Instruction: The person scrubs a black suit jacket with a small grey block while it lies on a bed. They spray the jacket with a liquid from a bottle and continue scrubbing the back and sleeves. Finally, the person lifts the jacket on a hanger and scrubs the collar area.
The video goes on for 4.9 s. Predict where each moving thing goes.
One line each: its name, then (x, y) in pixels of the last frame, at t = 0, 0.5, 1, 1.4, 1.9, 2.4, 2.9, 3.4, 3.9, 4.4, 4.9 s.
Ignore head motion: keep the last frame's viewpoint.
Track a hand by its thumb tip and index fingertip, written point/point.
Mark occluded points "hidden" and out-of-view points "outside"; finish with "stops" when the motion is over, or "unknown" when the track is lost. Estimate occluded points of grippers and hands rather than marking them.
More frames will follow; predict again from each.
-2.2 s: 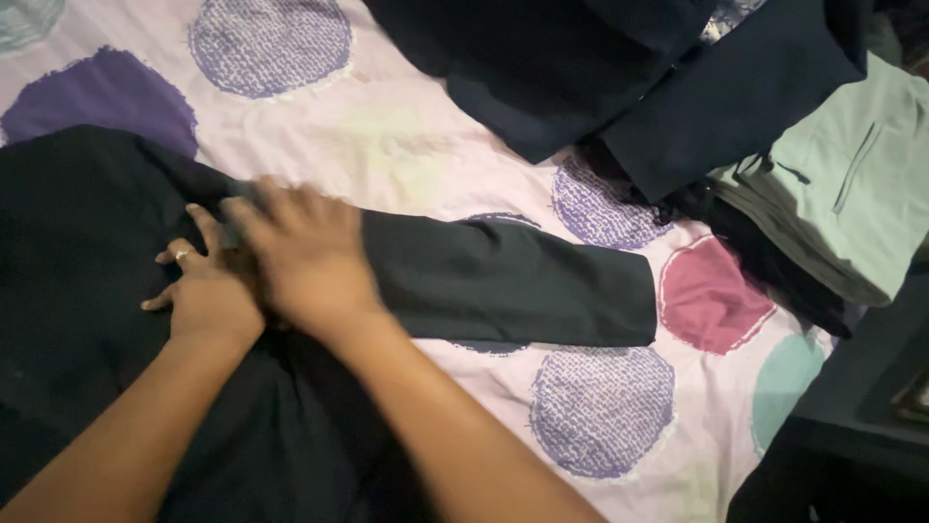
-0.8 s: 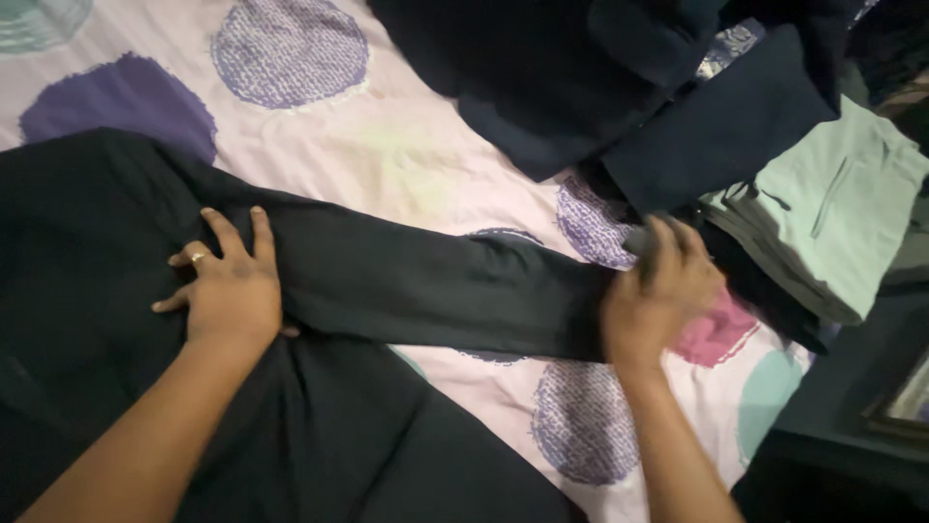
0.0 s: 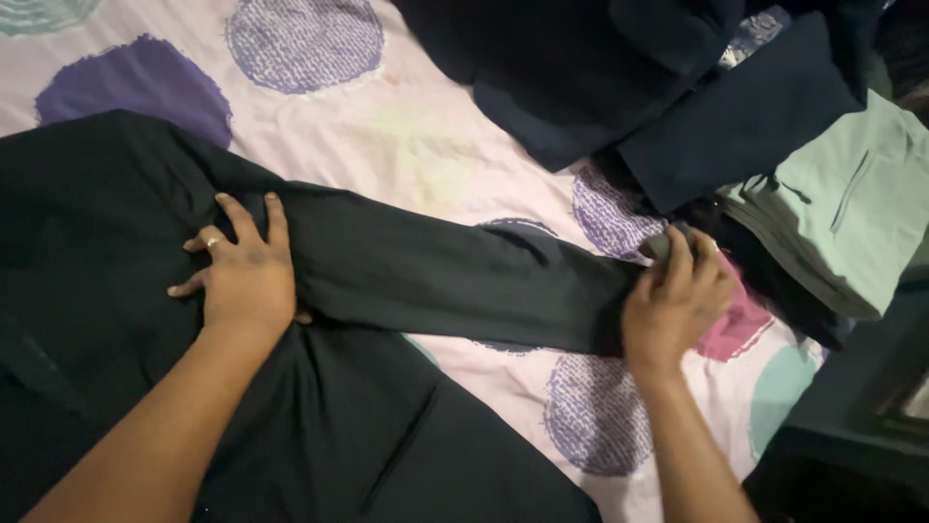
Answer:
black suit jacket: (211, 378) (211, 378) (211, 378) (211, 378) (211, 378) (211, 378) (215, 414) (207, 418) (203, 418) (200, 422) (187, 422)
small grey block: (662, 245) (406, 279) (620, 274) (609, 273) (600, 282) (317, 477) hidden hidden hidden hidden hidden
left hand: (304, 316)/(272, 194) (309, 318)/(279, 194) (307, 317)/(274, 191) (307, 310)/(264, 186) (304, 425)/(259, 372) outside (146, 429)/(116, 423) (124, 376)/(103, 312) (131, 367)/(117, 312) (122, 364)/(110, 321) (120, 369)/(106, 327)
right hand: (644, 265)/(654, 227) (423, 336)/(408, 268) (613, 298)/(623, 257) (606, 298)/(612, 258) (605, 305)/(609, 272) (337, 508)/(315, 456) (323, 464)/(310, 406) (328, 459)/(321, 411) (320, 467)/(320, 418) (301, 492)/(290, 464) (177, 343)/(136, 265)

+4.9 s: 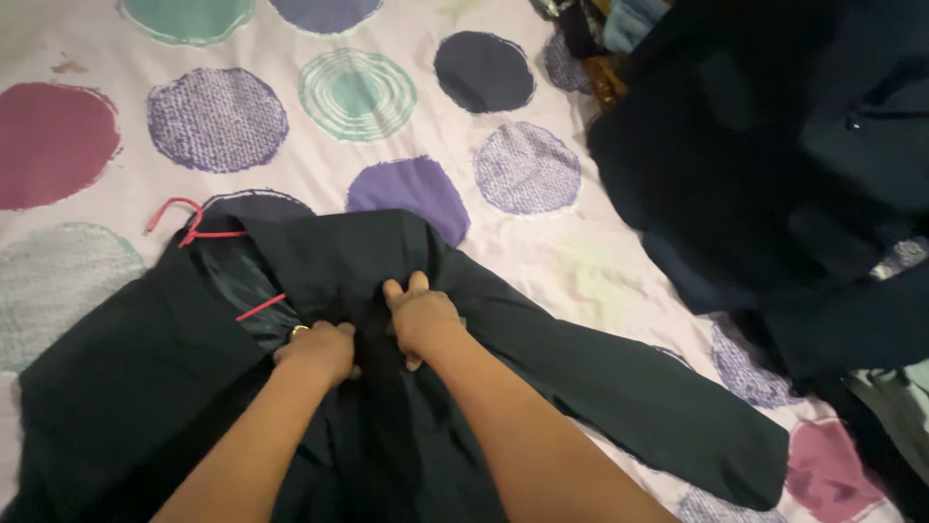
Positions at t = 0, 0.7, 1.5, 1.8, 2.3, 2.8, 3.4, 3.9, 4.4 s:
black suit jacket: (319, 429) (324, 418) (343, 412) (344, 403) (337, 508) outside outside outside outside
red hanger: (193, 234) (183, 211) (113, 251) hidden hidden hidden hidden hidden hidden
left hand: (354, 374)/(342, 338) (309, 266)/(284, 197) (226, 261)/(227, 250) (203, 383)/(218, 349) outside unknown
right hand: (416, 366)/(394, 299) (410, 341)/(397, 298) (411, 328)/(401, 286) (447, 424)/(438, 350) outside unknown

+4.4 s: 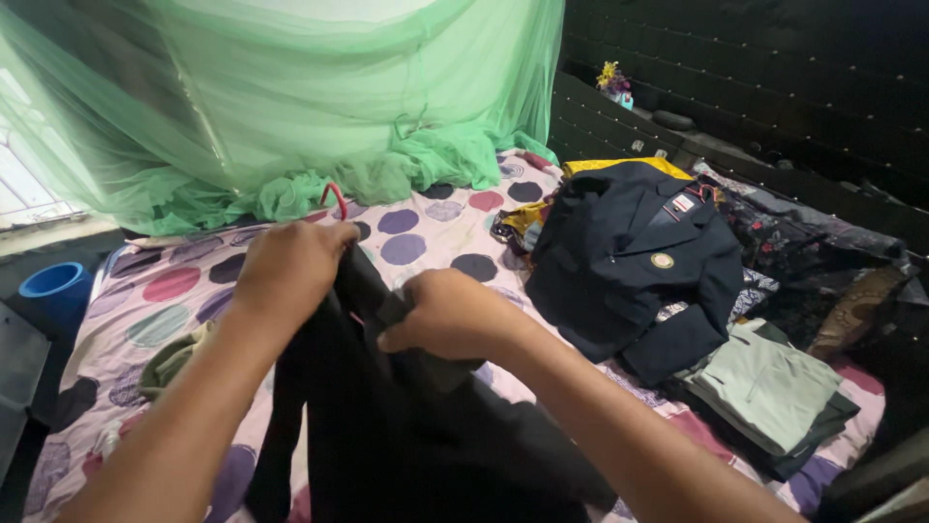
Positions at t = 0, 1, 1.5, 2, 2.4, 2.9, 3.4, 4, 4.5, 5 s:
black suit jacket: (392, 421) (345, 382) (368, 375) (385, 367) (380, 342) (395, 339) (414, 407) (422, 434) (436, 466) (436, 466)
small grey block: (395, 308) (451, 240) (452, 223) (468, 226) (471, 186) (518, 136) (472, 246) (427, 330) (408, 365) (350, 366)
red hanger: (341, 211) (356, 195) (354, 186) (377, 190) (381, 127) (416, 101) (407, 230) (380, 288) (378, 303) (378, 303)
left hand: (341, 243)/(354, 234) (339, 247)/(346, 216) (342, 236)/(332, 197) (313, 267)/(299, 260) (301, 214)/(279, 216) (316, 237)/(251, 291) (353, 313)/(324, 340) (361, 336)/(354, 328) (398, 385)/(376, 363) (367, 402)/(351, 372)
right hand: (391, 346)/(402, 329) (440, 258)/(448, 199) (429, 228)/(448, 224) (442, 228)/(459, 223) (449, 185)/(466, 172) (523, 170)/(544, 156) (482, 272)/(498, 263) (400, 295)/(405, 283) (405, 378)/(409, 348) (350, 373)/(350, 355)

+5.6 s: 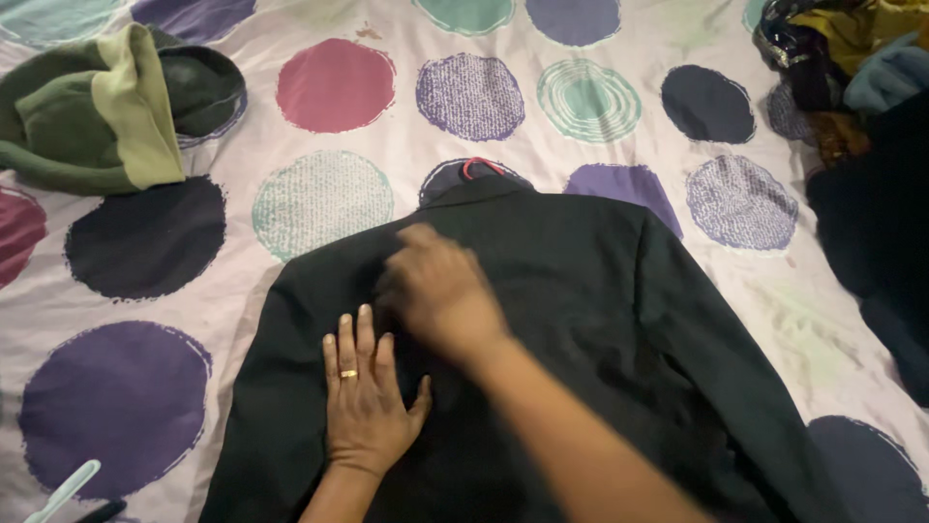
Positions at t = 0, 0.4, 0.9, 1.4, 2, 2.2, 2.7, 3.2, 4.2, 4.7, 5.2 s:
black suit jacket: (501, 400) (501, 400) (501, 400) (501, 400) (501, 400) (501, 400) (501, 400) (501, 400) (501, 400) (502, 432) (515, 478)
small grey block: (389, 288) (596, 221) (433, 294) (451, 411) (470, 484) (552, 480) outside outside outside outside outside
left hand: (426, 376)/(383, 328) (424, 380)/(380, 319) (423, 378)/(379, 319) (422, 391)/(376, 330) outside/(429, 500) outside/(417, 486) outside outside outside outside outside
right hand: (395, 298)/(400, 269) (578, 220)/(586, 207) (444, 326)/(416, 298) (451, 436)/(448, 414) outside/(469, 503) (559, 506)/(554, 493) outside outside outside outside outside

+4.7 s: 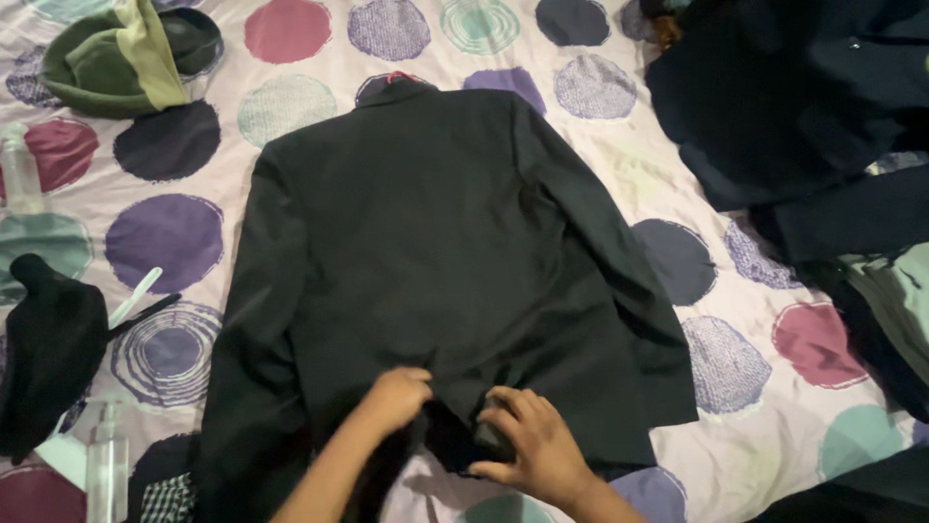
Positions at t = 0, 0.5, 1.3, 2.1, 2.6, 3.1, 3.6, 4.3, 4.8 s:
black suit jacket: (433, 291) (428, 298) (424, 335) stops
small grey block: (493, 423) (551, 415) (529, 345) (458, 327) (560, 293) (566, 322) (485, 394) (483, 401) (479, 407)
left hand: (431, 400)/(434, 395) (480, 509)/(478, 479) (415, 404)/(376, 357) (404, 479)/(377, 360) (401, 474)/(378, 356) (402, 476)/(380, 357) (413, 485)/(384, 367) (425, 491)/(394, 375) (432, 491)/(398, 375)
right hand: (482, 462)/(486, 414) (559, 444)/(550, 424) (515, 351)/(532, 316) (457, 342)/(463, 299) (552, 305)/(561, 282) (570, 327)/(556, 307) (498, 418)/(479, 407) (503, 428)/(482, 408) (503, 428)/(492, 411)

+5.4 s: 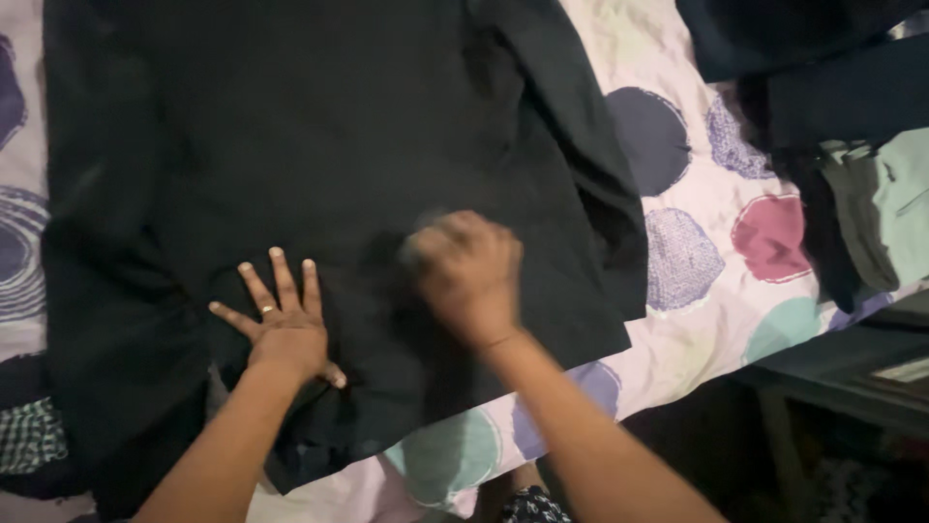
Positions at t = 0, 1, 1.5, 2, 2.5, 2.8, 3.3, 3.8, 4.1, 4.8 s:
small grey block: (421, 245) (260, 369) (253, 413) (262, 346) (344, 210) (321, 417) (463, 283) (414, 265) (617, 263) (611, 231)
left hand: (344, 383)/(305, 264) (254, 419)/(215, 322) (235, 313)/(232, 243) (231, 333)/(233, 242) (246, 328)/(244, 241) (247, 327)/(248, 239) (382, 291)/(399, 193) (381, 291)/(408, 191) (380, 304)/(406, 194) (386, 303)/(411, 195)
right hand: (442, 264)/(429, 246) (281, 390)/(249, 360) (275, 438)/(246, 417) (278, 386)/(262, 358) (348, 243)/(341, 210) (341, 447)/(317, 415) (474, 316)/(462, 282) (421, 299)/(405, 270) (594, 278)/(600, 256) (600, 245)/(610, 218)

